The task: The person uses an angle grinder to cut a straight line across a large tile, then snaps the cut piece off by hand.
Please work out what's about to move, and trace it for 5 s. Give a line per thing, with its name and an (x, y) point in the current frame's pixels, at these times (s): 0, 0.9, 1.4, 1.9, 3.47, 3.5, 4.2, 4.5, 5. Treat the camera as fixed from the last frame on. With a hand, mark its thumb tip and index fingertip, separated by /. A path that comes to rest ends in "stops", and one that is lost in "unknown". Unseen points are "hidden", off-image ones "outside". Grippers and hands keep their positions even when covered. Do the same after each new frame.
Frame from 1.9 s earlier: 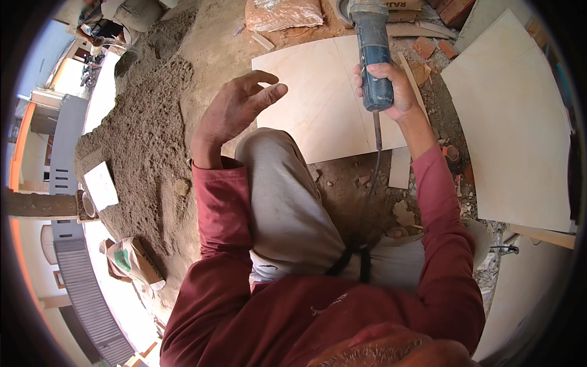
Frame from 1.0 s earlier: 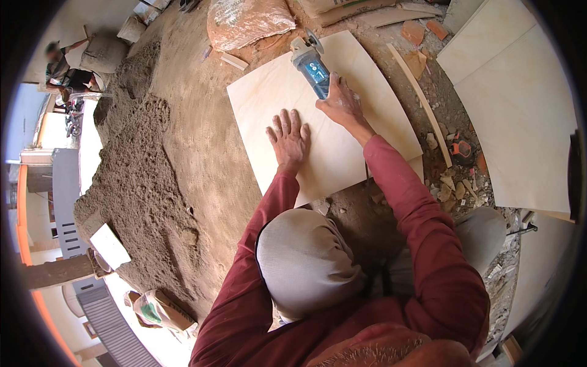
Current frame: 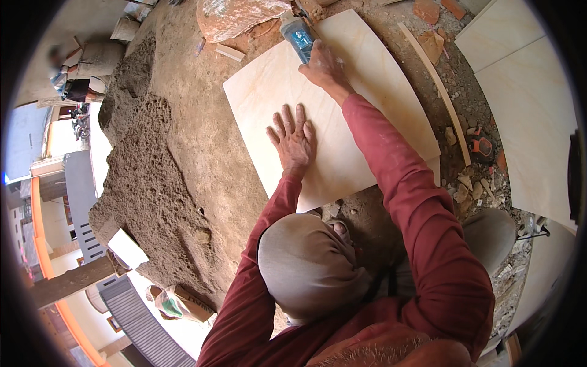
blue angle grinder: (301, 42) (301, 42) (301, 42) (300, 41) (305, 47) (305, 47) (306, 52) (307, 54) (309, 57)
right hand: (304, 65)/(318, 47) (304, 65)/(318, 44) (304, 65)/(318, 44) (305, 65)/(318, 44) (306, 71)/(321, 51) (306, 72)/(322, 52) (309, 79)/(326, 56) unknown

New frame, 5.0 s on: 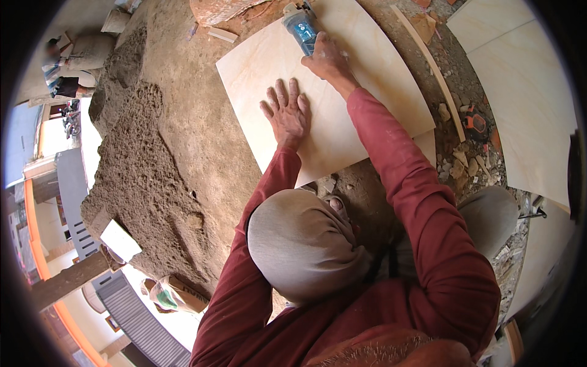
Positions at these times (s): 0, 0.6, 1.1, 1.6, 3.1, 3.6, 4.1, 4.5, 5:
blue angle grinder: (304, 34) (307, 37) (309, 41) (311, 45) (321, 59) (324, 65) (327, 69) (330, 73) (329, 78)
right hand: (306, 59)/(322, 37) (308, 64)/(325, 45) (310, 66)/(326, 47) (313, 71)/(329, 52) (322, 88)/(339, 64) (326, 95)/(344, 73) (330, 99)/(346, 79) (331, 103)/(349, 84) (332, 109)/(351, 89)

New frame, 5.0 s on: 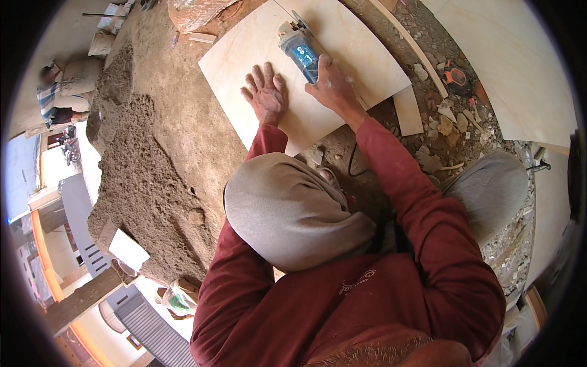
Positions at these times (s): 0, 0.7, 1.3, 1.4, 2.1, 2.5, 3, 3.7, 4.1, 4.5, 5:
blue angle grinder: (303, 56) (310, 62) (313, 67) (314, 68) (320, 75) (320, 74) (321, 76) (329, 86) (333, 90) (336, 95) (346, 107)
right hand: (310, 84)/(325, 63) (318, 92)/(332, 71) (322, 98)/(335, 74) (320, 99)/(335, 78) (327, 105)/(343, 83) (327, 103)/(341, 80) (327, 107)/(342, 83) (334, 117)/(350, 92) (340, 122)/(356, 101) (341, 129)/(361, 98) (352, 144)/(370, 112)

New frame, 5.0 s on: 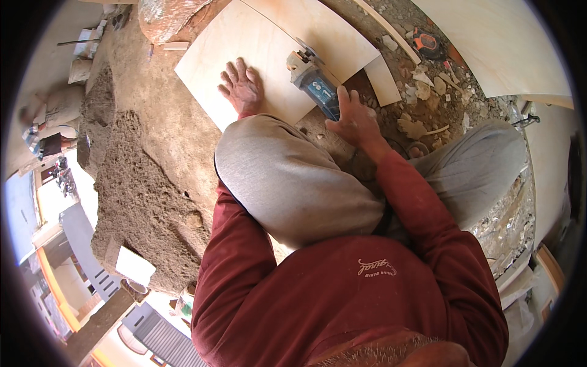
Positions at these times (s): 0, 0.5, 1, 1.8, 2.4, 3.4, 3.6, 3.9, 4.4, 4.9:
blue angle grinder: (317, 87) (326, 96) (330, 99) (340, 109) (344, 112) (345, 113) (343, 112) (346, 115) (340, 107) (284, 45)
right hand: (329, 122)/(342, 88) (340, 132)/(352, 99) (343, 137)/(355, 104) (352, 147)/(365, 111) (357, 151)/(370, 116) (357, 151)/(369, 116) (357, 151)/(369, 115) (358, 153)/(370, 117) (353, 148)/(366, 112) (299, 77)/(309, 48)

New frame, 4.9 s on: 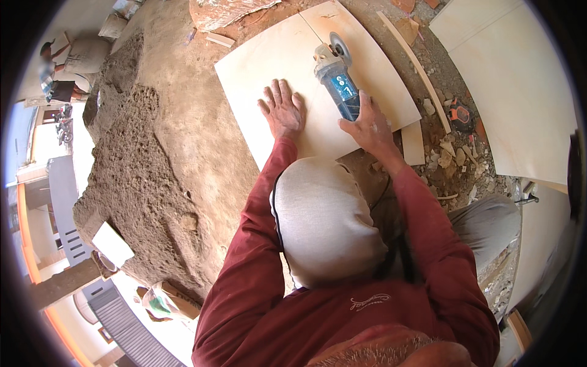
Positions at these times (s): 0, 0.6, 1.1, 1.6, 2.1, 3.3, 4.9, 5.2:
blue angle grinder: (338, 83) (296, 31) (290, 24) (292, 23) (290, 24) (291, 28) (295, 33) (294, 33)
right hand: (344, 120)/(360, 94) (301, 55)/(313, 39) (292, 45)/(306, 29) (293, 45)/(307, 28) (294, 46)/(307, 29) (295, 50)/(308, 34) (297, 57)/(311, 40) (297, 56)/(311, 40)

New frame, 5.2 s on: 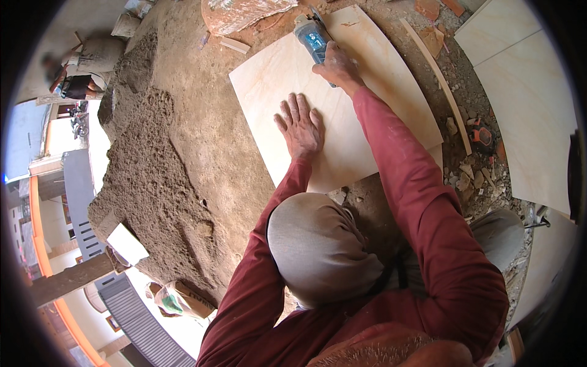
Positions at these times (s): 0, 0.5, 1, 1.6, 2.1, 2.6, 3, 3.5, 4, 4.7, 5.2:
blue angle grinder: (314, 41) (315, 43) (316, 44) (317, 46) (319, 48) (321, 50) (322, 52) (323, 54) (324, 55) (326, 57) (326, 60)
right hand: (317, 67)/(331, 49) (318, 70)/(333, 52) (319, 71)/(334, 53) (321, 74)/(335, 56) (323, 76)/(336, 59) (325, 79)/(338, 61) unknown

